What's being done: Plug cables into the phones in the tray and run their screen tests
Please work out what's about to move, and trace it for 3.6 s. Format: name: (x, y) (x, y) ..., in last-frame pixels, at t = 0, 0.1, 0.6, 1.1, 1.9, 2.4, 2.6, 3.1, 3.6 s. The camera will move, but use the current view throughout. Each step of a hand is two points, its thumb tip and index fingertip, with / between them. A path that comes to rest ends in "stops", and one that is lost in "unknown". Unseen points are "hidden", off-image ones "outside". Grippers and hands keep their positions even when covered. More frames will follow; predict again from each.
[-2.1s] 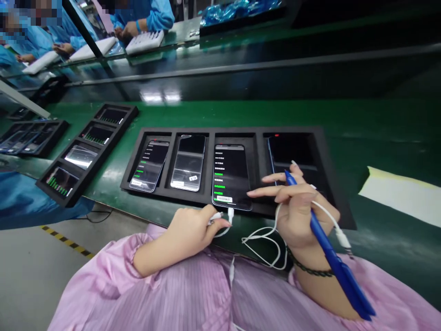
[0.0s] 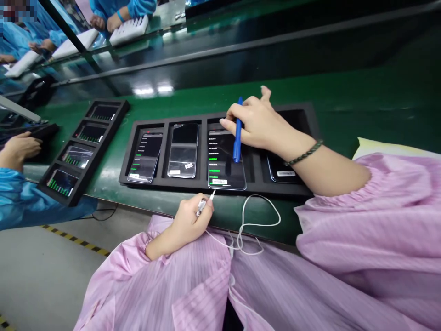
blue stylus pen: (238, 131) (239, 132) (236, 135) (237, 137) (240, 140) (274, 133) (273, 133) (269, 147) (272, 143)
short white USB cable: (201, 207) (201, 207) (201, 208) (204, 201) (202, 201) (249, 283) (238, 258) (229, 248) (172, 253)
white wired earphones: (243, 230) (243, 230) (245, 231) (247, 231) (248, 233) (246, 230) (245, 230) (247, 230) (227, 245)
left hand: (212, 202)/(208, 214) (211, 202)/(207, 214) (211, 204)/(207, 214) (221, 194)/(214, 209) (217, 189)/(216, 204) (251, 305)/(292, 306) (241, 268)/(262, 265) (230, 242)/(251, 245) (206, 273)/(194, 280)
right hand: (217, 123)/(229, 125) (218, 126)/(230, 127) (218, 128)/(228, 129) (220, 126)/(224, 131) (227, 125)/(233, 129) (247, 115)/(247, 123) (245, 119)/(246, 125) (236, 134)/(233, 140) (242, 129)/(238, 135)

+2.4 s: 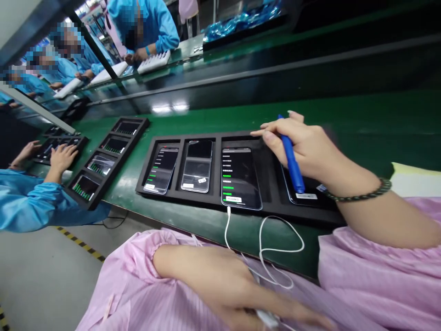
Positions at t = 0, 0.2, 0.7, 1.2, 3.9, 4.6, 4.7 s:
blue stylus pen: (290, 154) (289, 153) (285, 168) (289, 163) (230, 185) (214, 160) (249, 152)
short white USB cable: (265, 317) (254, 285) (243, 271) (183, 265) (139, 242) (150, 214) (153, 216)
white wired earphones: (262, 253) (261, 253) (262, 253) (240, 264) (190, 256) (195, 232) (200, 235)
left hand: outside (256, 296)/(281, 297) (244, 264)/(268, 271) (218, 287)/(204, 299) (144, 262)/(165, 261) (153, 227)/(169, 228) (156, 230)/(172, 231)
right hand: (262, 136)/(262, 143) (260, 139)/(260, 145) (251, 153)/(247, 158) (256, 148)/(252, 153) (207, 181)/(204, 172) (192, 151)/(189, 148) (216, 149)/(202, 146)

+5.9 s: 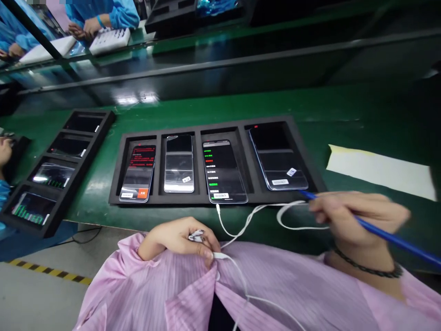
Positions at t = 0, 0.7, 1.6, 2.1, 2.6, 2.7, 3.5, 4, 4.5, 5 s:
blue stylus pen: (379, 232) (274, 213) hidden hidden (311, 201) (333, 199) (336, 210) (302, 174) (286, 181) (281, 183)
short white USB cable: (196, 236) (199, 236) (165, 248) (161, 225) (196, 218) (200, 217) stops
white wired earphones: (234, 246) (230, 247) (225, 242) (222, 240) (231, 244) (232, 245) (230, 244) stops
left hand: (216, 260)/(217, 260) (220, 258)/(219, 257) (173, 280)/(186, 277) (182, 226)/(188, 223) (223, 217)/(215, 224) (227, 217)/(216, 225) (226, 217)/(219, 225) (226, 218)/(219, 224) (225, 220)/(219, 225) (223, 222)/(219, 226)
right hand: (313, 193)/(311, 210) (245, 185)/(242, 185) unknown

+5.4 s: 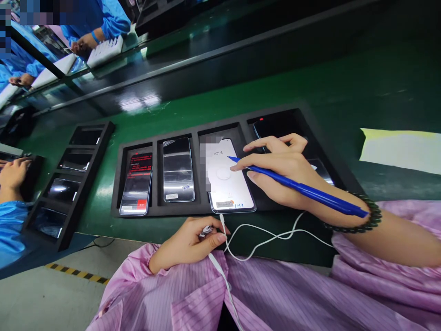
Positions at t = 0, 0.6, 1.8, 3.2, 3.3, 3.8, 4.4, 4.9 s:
blue stylus pen: (296, 187) (273, 182) (275, 195) (264, 191) (272, 191) (185, 178) (148, 167) (143, 167)
short white USB cable: (207, 231) (208, 230) (207, 230) (226, 276) (194, 264) hidden hidden hidden
white wired earphones: (236, 258) (236, 259) (235, 257) (270, 297) (249, 271) (212, 249) (203, 251) (190, 267)
left hand: (228, 236)/(227, 236) (229, 237)/(229, 234) (227, 236)/(228, 235) (255, 276)/(228, 287) (215, 275)/(200, 279) (118, 227)/(129, 240) (118, 215)/(130, 231) (127, 229)/(135, 240)
right hand: (250, 167)/(233, 172) (241, 169)/(228, 159) (241, 190)/(224, 179) (237, 194)/(245, 185) (240, 192)/(244, 178) (161, 185)/(167, 165) (132, 166)/(140, 161) (130, 170)/(138, 164)

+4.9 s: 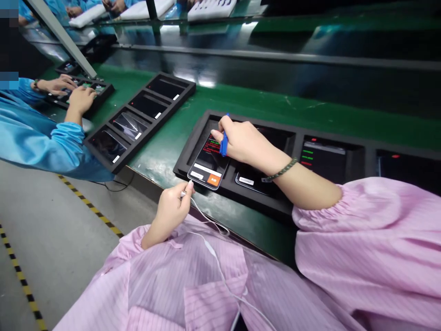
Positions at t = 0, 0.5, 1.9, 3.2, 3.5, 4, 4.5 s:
blue stylus pen: (225, 138) (228, 142) (264, 172) (395, 125) (243, 177) (260, 172) (246, 161)
short white USB cable: hidden hidden (228, 249) hidden (182, 157) stops
white wired earphones: (215, 246) (203, 249) (225, 257) (237, 225) stops
left hand: (194, 186)/(191, 198) (193, 185)/(189, 193) (273, 319)/(248, 277) (194, 143)/(193, 156) (194, 147)/(190, 150) stops
right hand: (213, 134)/(217, 133) (207, 145)/(218, 138) (243, 167)/(243, 164) (340, 117)/(352, 119) (219, 179)/(217, 164) (237, 166)/(236, 156) (224, 164)/(234, 144)

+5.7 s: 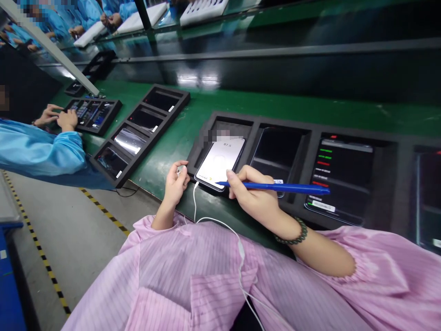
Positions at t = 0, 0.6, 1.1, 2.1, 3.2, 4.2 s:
blue stylus pen: (273, 187) (275, 189) (274, 193) (274, 187) (241, 175) (233, 177)
right hand: (224, 174)/(239, 193) (227, 173)/(238, 194) (234, 171)/(231, 176) (238, 163)/(232, 165) (229, 160)/(227, 158) (226, 169)/(223, 157)

